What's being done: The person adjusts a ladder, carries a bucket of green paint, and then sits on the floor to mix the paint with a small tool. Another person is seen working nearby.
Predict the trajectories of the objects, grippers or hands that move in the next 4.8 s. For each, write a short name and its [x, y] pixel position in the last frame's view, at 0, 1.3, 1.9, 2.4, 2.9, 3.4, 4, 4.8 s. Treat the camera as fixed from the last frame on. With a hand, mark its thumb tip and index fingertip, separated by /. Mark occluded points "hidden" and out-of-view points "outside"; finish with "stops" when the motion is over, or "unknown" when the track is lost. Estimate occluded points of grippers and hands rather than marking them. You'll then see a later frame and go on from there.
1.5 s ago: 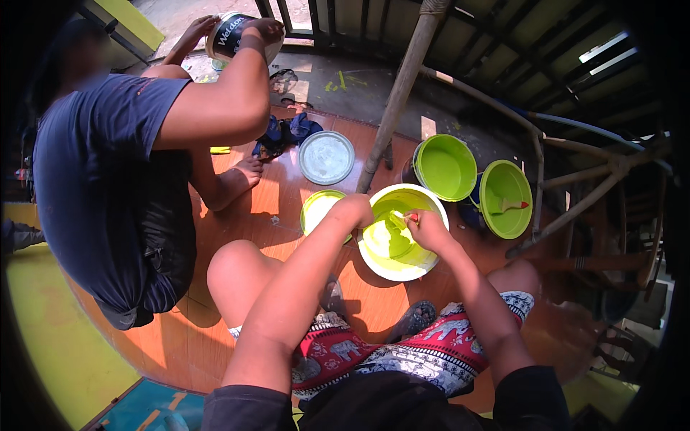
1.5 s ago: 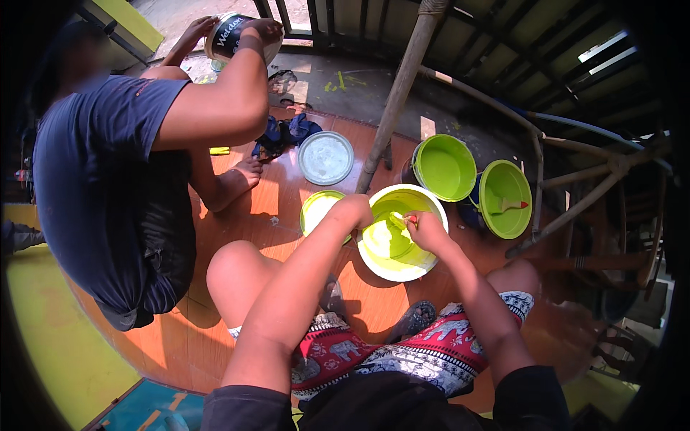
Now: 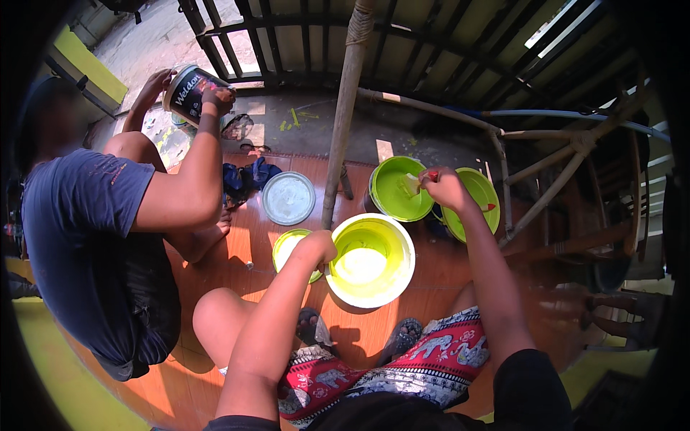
paintbrush with red-tipped handle: [420, 180] [421, 248] [363, 254] [369, 248] [373, 244] [369, 247] [366, 253] [409, 183]
right hand: [422, 181]/[421, 180] [444, 255]/[432, 244] [364, 254]/[365, 253] [373, 249]/[375, 248] [377, 247]/[379, 245] [373, 250]/[374, 248] [370, 259]/[370, 256] [411, 185]/[414, 183]

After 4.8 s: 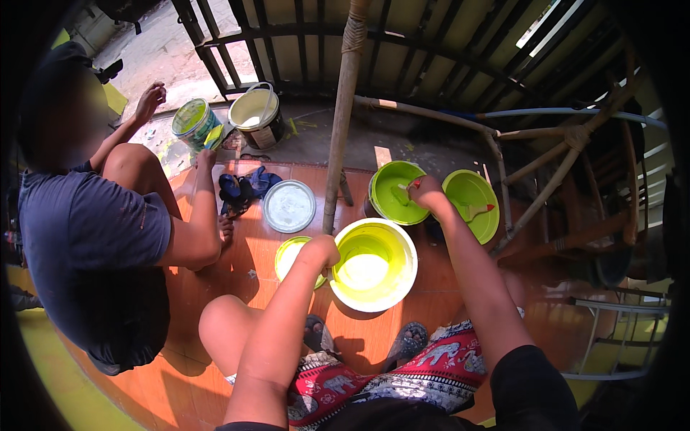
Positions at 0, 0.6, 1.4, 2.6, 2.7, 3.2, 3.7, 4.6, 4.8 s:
paintbrush with red-tipped handle: [409, 187] [420, 183] [357, 277] [371, 257] [374, 249] [376, 254] [390, 253] [401, 256] [407, 247]
right hand: [411, 189]/[414, 188] [428, 184]/[428, 184] [361, 279]/[361, 277] [376, 260]/[377, 256] [378, 253]/[380, 251] [381, 260]/[382, 258] [403, 258]/[398, 254] [414, 258]/[409, 254] [425, 244]/[419, 242]

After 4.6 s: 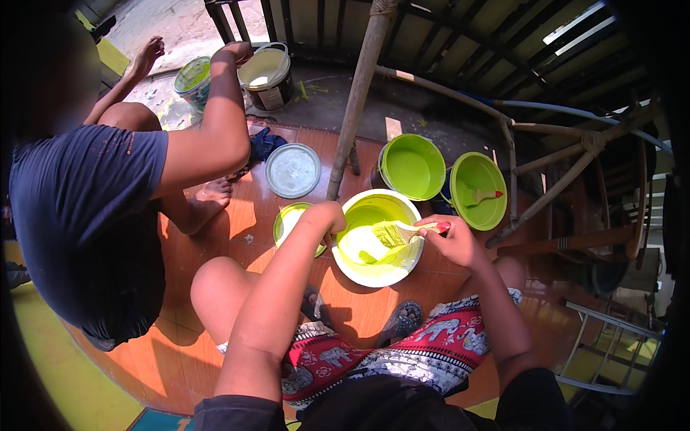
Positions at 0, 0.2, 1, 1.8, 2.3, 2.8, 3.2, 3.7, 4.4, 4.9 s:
paintbrush with red-tipped handle: [408, 230] [415, 221] [406, 169] [406, 230] [365, 232] [375, 224] [374, 229] [389, 231] [426, 156] [407, 168]
right hand: [421, 233]/[416, 228] [434, 220]/[427, 218] [406, 169]/[410, 166] [420, 239]/[417, 225] [367, 236]/[368, 231] [378, 229]/[380, 224] [380, 233]/[380, 229] [402, 234]/[399, 230] [434, 155]/[434, 157] [408, 168]/[412, 165]

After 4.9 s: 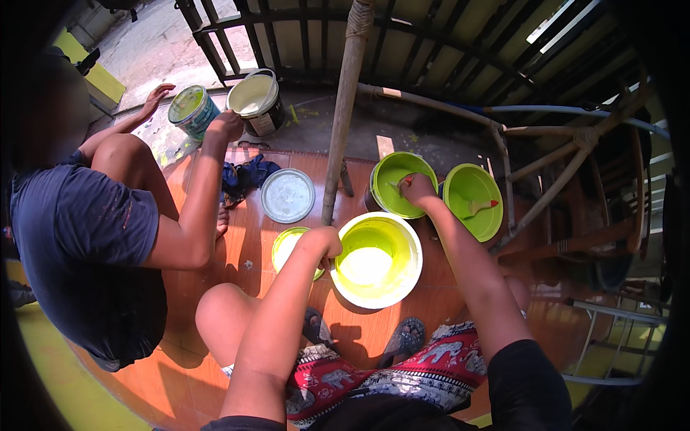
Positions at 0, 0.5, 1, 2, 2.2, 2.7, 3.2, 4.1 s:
paintbrush with red-tipped handle: [401, 186] [449, 173] [364, 268] [376, 246] [377, 249] [379, 249] [382, 249] [409, 179]
right hand: [402, 186]/[406, 182] [468, 173]/[464, 173] [367, 273]/[367, 268] [381, 251]/[382, 247] [380, 253]/[382, 249] unknown

